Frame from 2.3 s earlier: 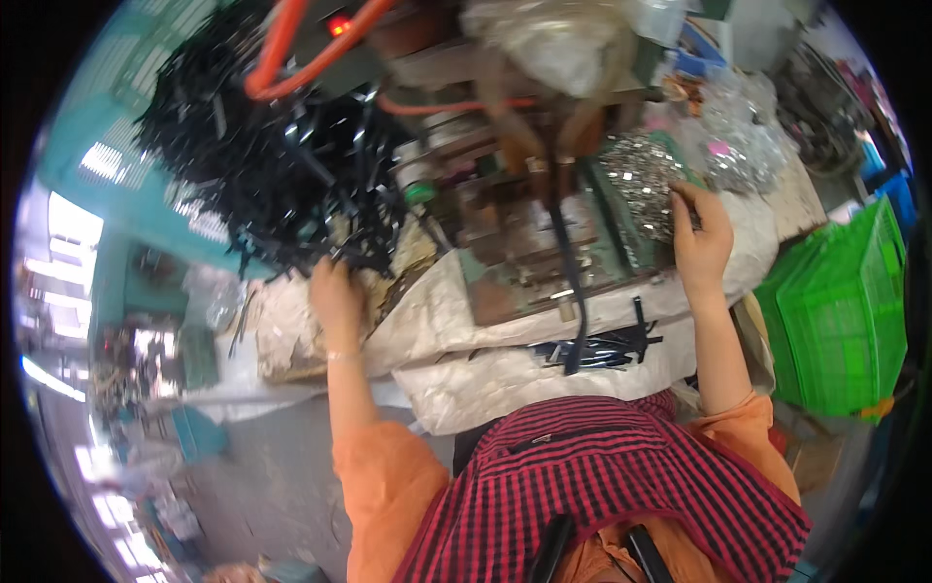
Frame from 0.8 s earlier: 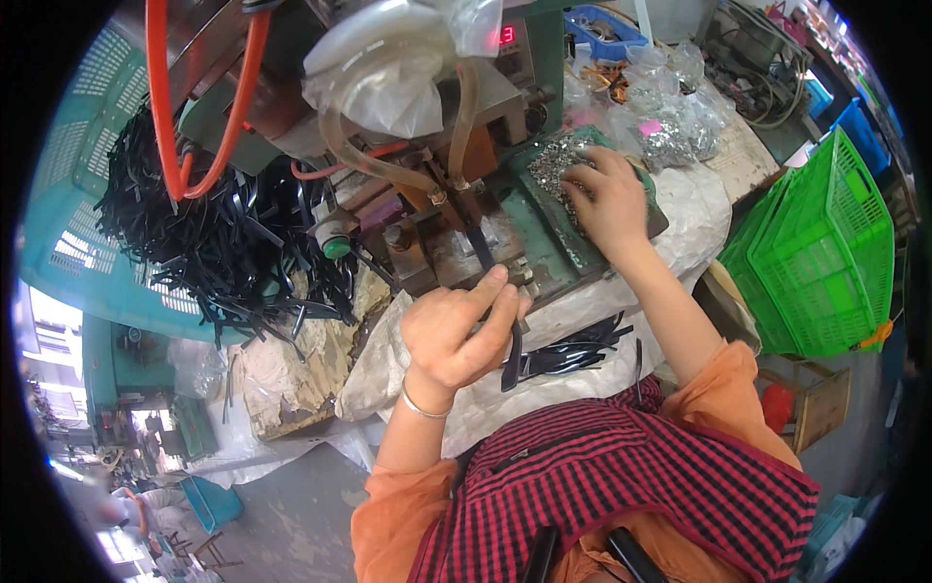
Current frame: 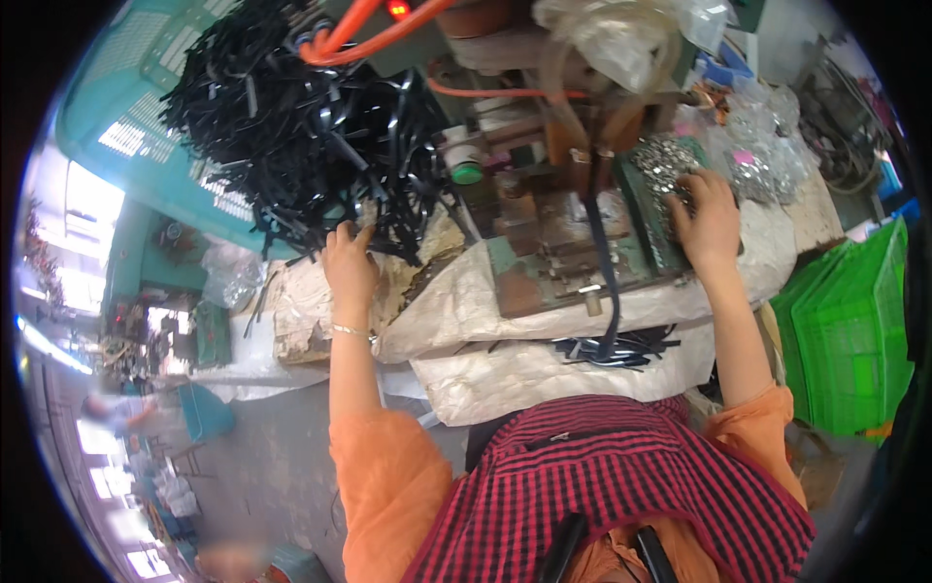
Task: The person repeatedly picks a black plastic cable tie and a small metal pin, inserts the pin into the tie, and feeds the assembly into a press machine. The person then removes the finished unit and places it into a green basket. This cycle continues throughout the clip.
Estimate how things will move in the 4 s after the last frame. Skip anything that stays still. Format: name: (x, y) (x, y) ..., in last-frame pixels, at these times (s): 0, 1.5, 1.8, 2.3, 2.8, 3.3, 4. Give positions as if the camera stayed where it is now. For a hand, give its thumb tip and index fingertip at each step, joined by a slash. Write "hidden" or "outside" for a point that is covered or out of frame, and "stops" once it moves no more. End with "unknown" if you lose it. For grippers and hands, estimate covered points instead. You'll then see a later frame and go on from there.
black plastic strip: hidden hidden hidden hidden (361, 247) (408, 249) (596, 283)
left hand: (362, 252)/(365, 232) (607, 277)/(614, 274) (618, 276)/(619, 270) (353, 285)/(345, 272) (360, 255)/(358, 235) (424, 240)/(425, 233) (620, 283)/(618, 275)
right hand: (675, 197)/(684, 185) (688, 211)/(695, 197) (680, 205)/(682, 193) (702, 191)/(697, 179) (723, 225)/(721, 213) (603, 195)/(617, 155) (676, 210)/(680, 189)

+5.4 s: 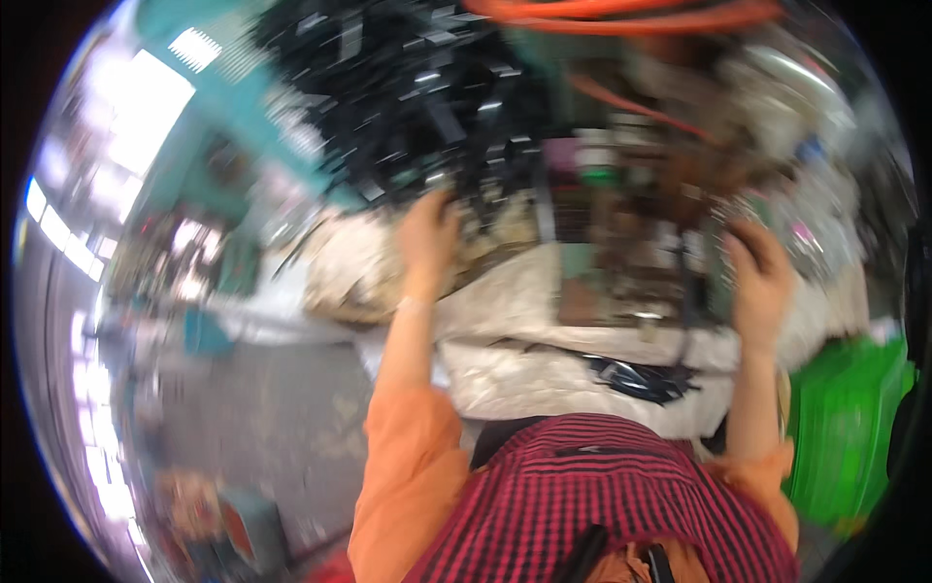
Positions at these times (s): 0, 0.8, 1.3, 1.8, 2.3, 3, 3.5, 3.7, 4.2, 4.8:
black plastic strip: hidden (627, 305) (655, 305) (683, 305) (708, 305) (708, 305) hidden hidden hidden hidden
black plastic strip: hidden hidden hidden hidden hidden (499, 224) (692, 306) stops
left hand: (456, 210)/(452, 194) (645, 279)/(659, 271) (657, 295)/(664, 284) (635, 335)/(659, 308) (456, 217)/(454, 207) (518, 216)/(515, 195) (687, 334)/(696, 316) (692, 328)/(698, 317) (678, 338)/(684, 324) (442, 212)/(426, 217)
right hand: (734, 244)/(738, 227) (714, 273)/(723, 228) (728, 239)/(735, 238) (737, 239)/(742, 234) (747, 259)/(752, 248) (693, 227)/(709, 196) (750, 271)/(761, 256) (753, 264)/(761, 256) (773, 243)/(771, 232) (763, 266)/(763, 256)

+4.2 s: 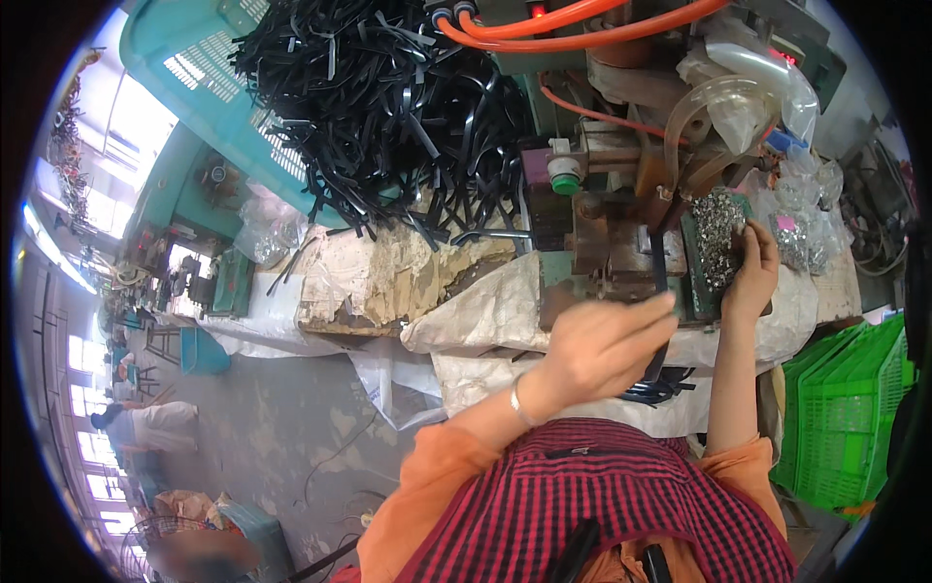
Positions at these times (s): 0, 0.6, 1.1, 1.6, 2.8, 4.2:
black plastic strip: hidden hidden (456, 237) (537, 354) (648, 311) hidden
black plastic strip: hidden hidden hidden hidden (491, 232) (649, 308)
left hand: (655, 340)/(658, 326) (423, 230)/(409, 236) (468, 224)/(469, 224) (620, 300)/(624, 290) (479, 238)/(482, 224) (663, 318)/(669, 310)
right hand: (753, 235)/(750, 224) (743, 259)/(743, 249) (665, 233)/(688, 196) (669, 254)/(685, 201) (733, 236)/(734, 226) (710, 256)/(721, 234)

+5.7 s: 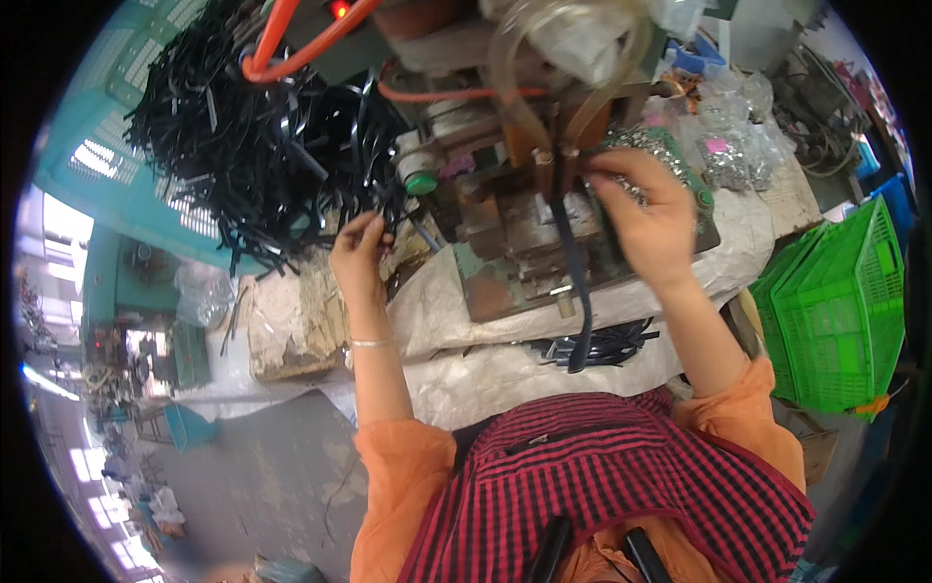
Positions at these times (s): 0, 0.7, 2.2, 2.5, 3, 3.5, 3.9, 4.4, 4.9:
black plastic strip: (373, 230) (567, 284) (578, 281) (578, 281) hidden hidden hidden hidden hidden
black plastic strip: hidden hidden (366, 245) (389, 245) (529, 292) (573, 278) stops
left hand: (373, 223)/(368, 214) (575, 318)/(580, 295) (368, 228)/(374, 224) (382, 236)/(388, 233) (548, 312)/(536, 299) (593, 291)/(592, 280) (386, 284)/(375, 274) (385, 230)/(376, 228) (377, 239)/(395, 243)
right hand: (598, 187)/(594, 163) (597, 218)/(596, 158) (680, 217)/(674, 206) (570, 191)/(574, 157) (568, 209)/(573, 144) (656, 203)/(661, 193) (674, 198)/(675, 192) (690, 215)/(688, 204) (570, 189)/(575, 155)

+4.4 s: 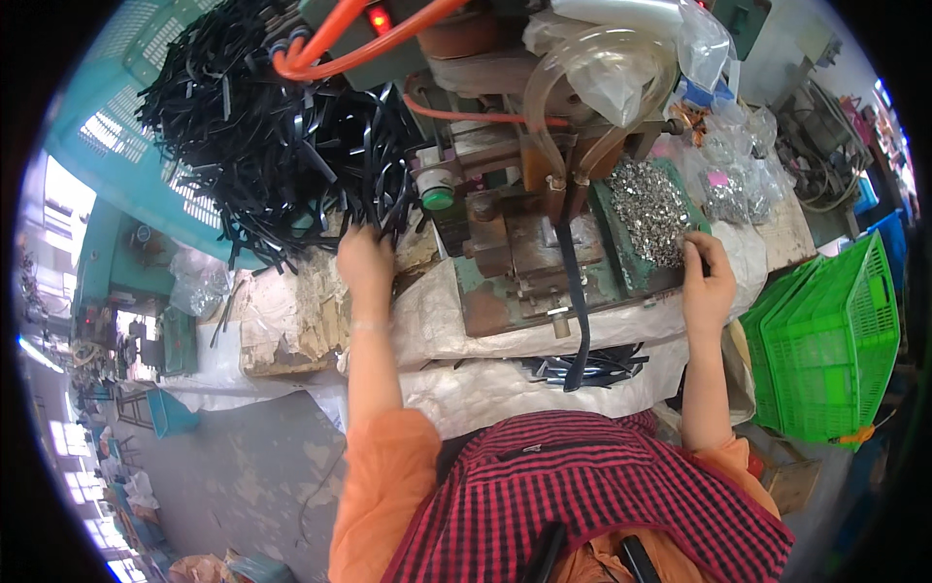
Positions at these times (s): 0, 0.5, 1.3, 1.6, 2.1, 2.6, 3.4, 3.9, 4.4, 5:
black plastic strip: hidden (393, 266) (575, 297) (580, 297) (575, 303) (575, 303) hidden hidden hidden hidden
black plastic strip: hidden hidden hidden hidden hidden (364, 257) (530, 331) (452, 286) (572, 300) (579, 299)
left hand: (386, 236)/(377, 234) (380, 245)/(397, 250) (582, 297)/(588, 293) (575, 315)/(584, 306) (340, 267)/(340, 261) (353, 236)/(360, 223) (534, 303)/(533, 298) (487, 259)/(469, 247) (574, 297)/(582, 294) (439, 229)/(395, 201)
right hand: (687, 244)/(686, 235) (576, 213)/(583, 180) (654, 232)/(661, 219) (665, 222)/(663, 216) (649, 198)/(651, 186) (628, 234)/(626, 214) (567, 226)/(581, 166) (589, 212)/(575, 189) (653, 224)/(659, 217) (648, 208)/(644, 197)

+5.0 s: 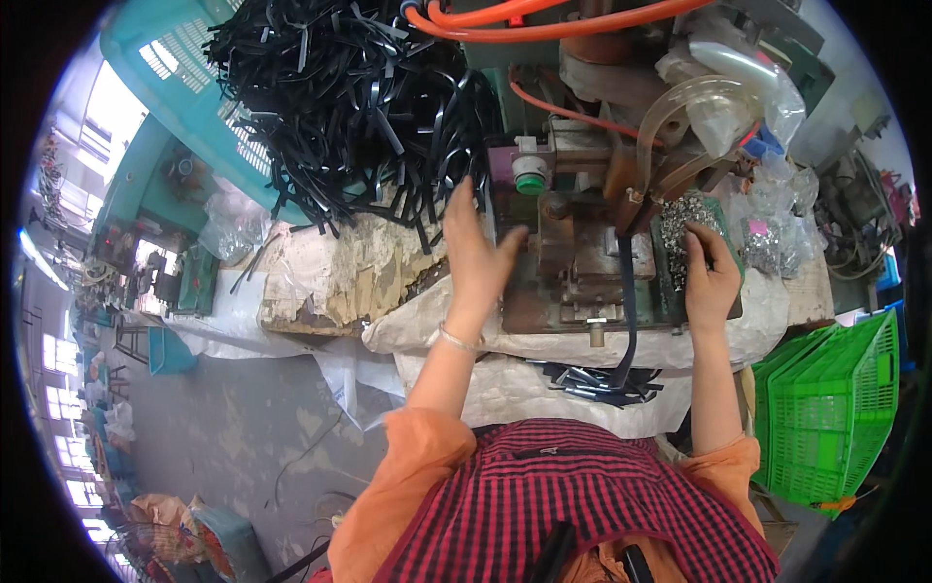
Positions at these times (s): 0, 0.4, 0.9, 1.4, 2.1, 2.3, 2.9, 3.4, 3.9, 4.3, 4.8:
black plastic strip: hidden hidden (382, 226) (460, 192) (632, 306) (632, 307) (632, 307) (632, 307) hidden hidden hidden
black plastic strip: hidden hidden hidden hidden hidden hidden hidden (430, 247) (511, 277) (597, 311) (631, 307)
left hand: (498, 221)/(464, 184) (458, 190)/(454, 187) (392, 221)/(391, 217) (494, 189)/(500, 172) (626, 314)/(639, 305) (542, 295)/(536, 265) (412, 209)/(409, 204) (435, 240)/(442, 220) (547, 285)/(554, 272) (629, 318)/(640, 306) (517, 226)/(470, 178)
right hand: (694, 242)/(693, 231) (689, 238)/(689, 224) (637, 231)/(652, 207) (636, 258)/(648, 204) (715, 245)/(717, 237) (720, 263)/(722, 253) (718, 255)/(715, 247) (640, 233)/(655, 206) (640, 256)/(654, 205) (690, 262)/(696, 254) (693, 256)/(699, 250)

